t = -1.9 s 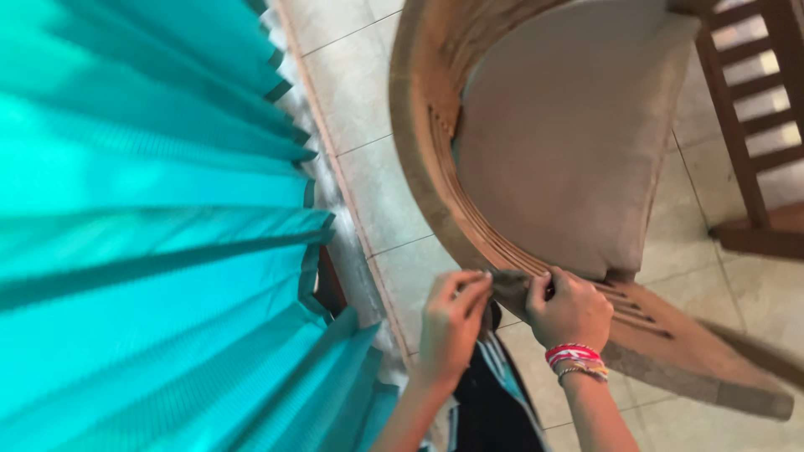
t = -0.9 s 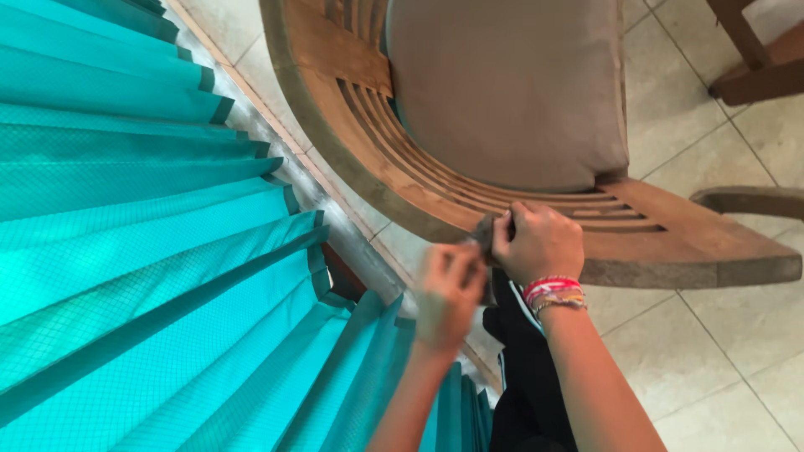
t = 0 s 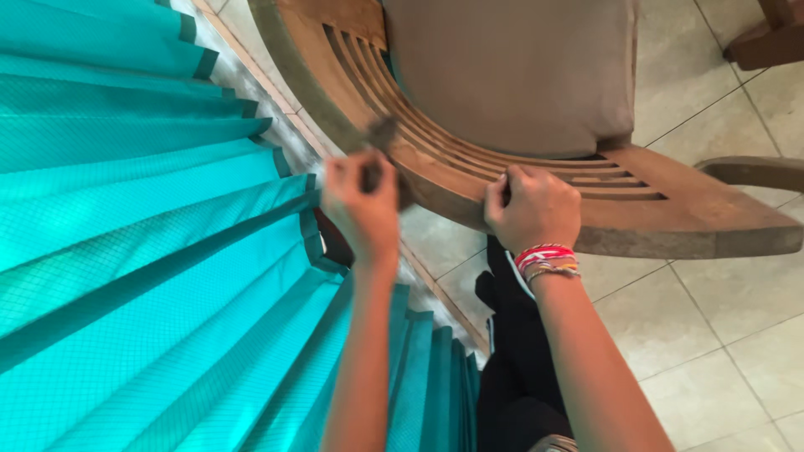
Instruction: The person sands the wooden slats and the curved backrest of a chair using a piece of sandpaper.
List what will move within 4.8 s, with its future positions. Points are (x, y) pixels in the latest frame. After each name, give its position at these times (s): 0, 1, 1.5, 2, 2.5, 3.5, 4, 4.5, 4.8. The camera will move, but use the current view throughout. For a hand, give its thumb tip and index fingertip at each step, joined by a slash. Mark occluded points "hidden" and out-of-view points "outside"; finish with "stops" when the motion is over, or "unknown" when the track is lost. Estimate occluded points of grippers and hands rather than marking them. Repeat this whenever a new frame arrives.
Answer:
dark gray piece of sandpaper: (381, 157) (478, 223) (690, 220) (660, 240) (666, 167) (642, 181) (629, 152) (633, 147) (654, 146)
left hand: (391, 165)/(380, 163) (502, 203)/(501, 199) (734, 224)/(738, 198) (584, 152)/(573, 153) (580, 160)/(574, 162) (583, 163)/(579, 162) (578, 163)/(577, 165) (570, 163)/(570, 162) (569, 169)/(567, 168)
right hand: (499, 179)/(510, 189) (535, 170)/(538, 171) (730, 217)/(723, 171) (722, 233)/(710, 230) (686, 173)/(667, 181) (673, 187)/(654, 189) (659, 171)/(646, 172) (657, 164)/(646, 164) (667, 151)/(660, 146)

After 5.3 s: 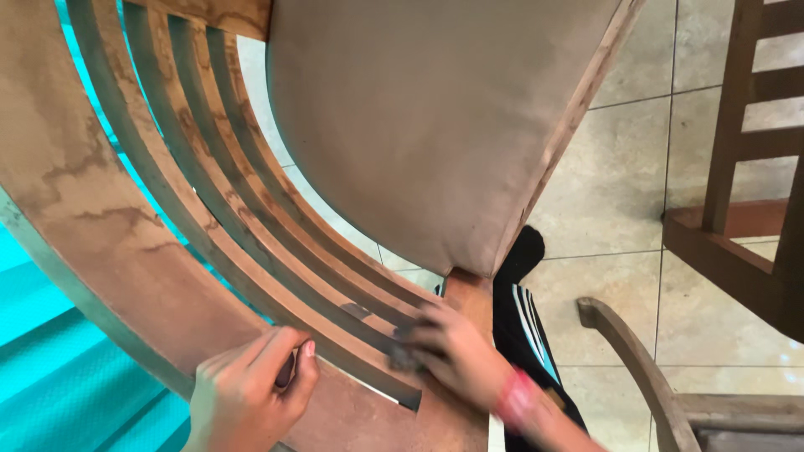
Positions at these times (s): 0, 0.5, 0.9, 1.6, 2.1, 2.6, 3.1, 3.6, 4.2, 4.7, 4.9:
dark gray piece of sandpaper: (410, 347) (369, 319) (326, 297) (331, 295) (421, 338) (309, 313) (396, 369) (239, 269) (209, 242) (354, 334) (219, 241)
left hand: (307, 342)/(304, 346) (304, 344)/(299, 343) (302, 343)/(299, 342) (281, 350)/(284, 358) (279, 356)/(280, 361) (280, 355)/(280, 360) (285, 352)/(287, 359) (283, 346)/(283, 350) (281, 348)/(281, 354) (271, 358)/(274, 365) (254, 366)/(254, 364)
right hand: (414, 366)/(400, 348) (393, 344)/(379, 341) (345, 327)/(331, 319) (352, 314)/(348, 318) (429, 351)/(428, 350) (324, 342)/(311, 337) (404, 393)/(409, 388) (273, 290)/(275, 293) (223, 271)/(219, 268) (362, 375)/(367, 363) (219, 272)/(224, 266)

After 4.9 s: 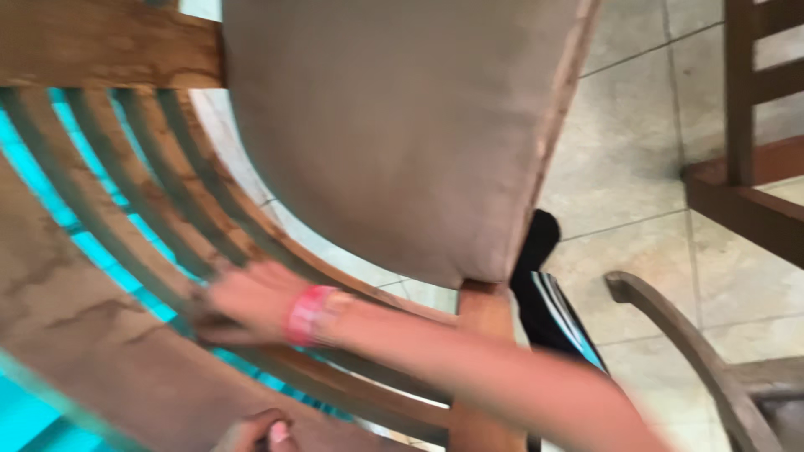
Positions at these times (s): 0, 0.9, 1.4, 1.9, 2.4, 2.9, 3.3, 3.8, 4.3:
dark gray piece of sandpaper: (203, 314) (368, 320) (314, 293) (300, 286) (451, 335) (263, 253) (304, 268) (351, 283) (271, 227)
left hand: (274, 420)/(275, 417) (293, 425)/(293, 427) (293, 424)/(296, 424) (289, 421)/(292, 424) (291, 430)/(294, 431) (287, 424)/(292, 426) (291, 420)/(293, 425) (290, 419)/(292, 426) (305, 422)/(306, 422)
right hand: (208, 348)/(214, 338) (375, 334)/(373, 326) (338, 327)/(329, 324) (321, 281)/(312, 288) (462, 345)/(443, 356) (287, 241)/(286, 244) (316, 280)/(301, 257) (376, 305)/(353, 298) (273, 250)/(262, 235)

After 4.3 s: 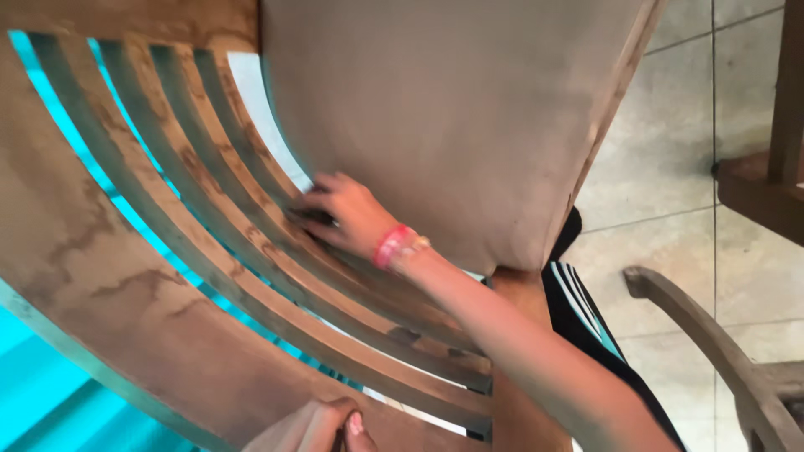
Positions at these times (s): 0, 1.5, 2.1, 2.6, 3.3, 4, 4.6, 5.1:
dark gray piece of sandpaper: (309, 211) (413, 286) (281, 195) (460, 301) (441, 303) (441, 323) (438, 320) (373, 287)
left hand: (349, 412)/(349, 412) (349, 420)/(345, 422) (351, 421)/(350, 424) (349, 430)/(348, 428) (345, 442)/(343, 443) (343, 432)/(344, 431) (345, 422)/(346, 423) (348, 410)/(347, 420)
right hand: (310, 234)/(299, 218) (423, 308)/(410, 306) (289, 223)/(281, 218) (474, 325)/(462, 322) (460, 319)/(445, 317) (459, 347)/(446, 331) (459, 348)/(443, 337) (393, 326)/(379, 320)

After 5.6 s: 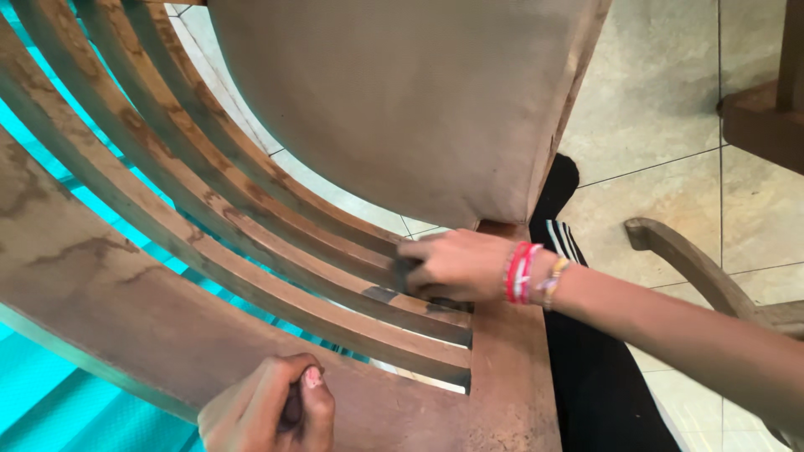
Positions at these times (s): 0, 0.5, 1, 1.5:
dark gray piece of sandpaper: (404, 271) (253, 193) (414, 281) (236, 187)
right hand: (430, 301)/(424, 294) (259, 224)/(248, 216) (426, 304)/(420, 291) (243, 213)/(235, 204)

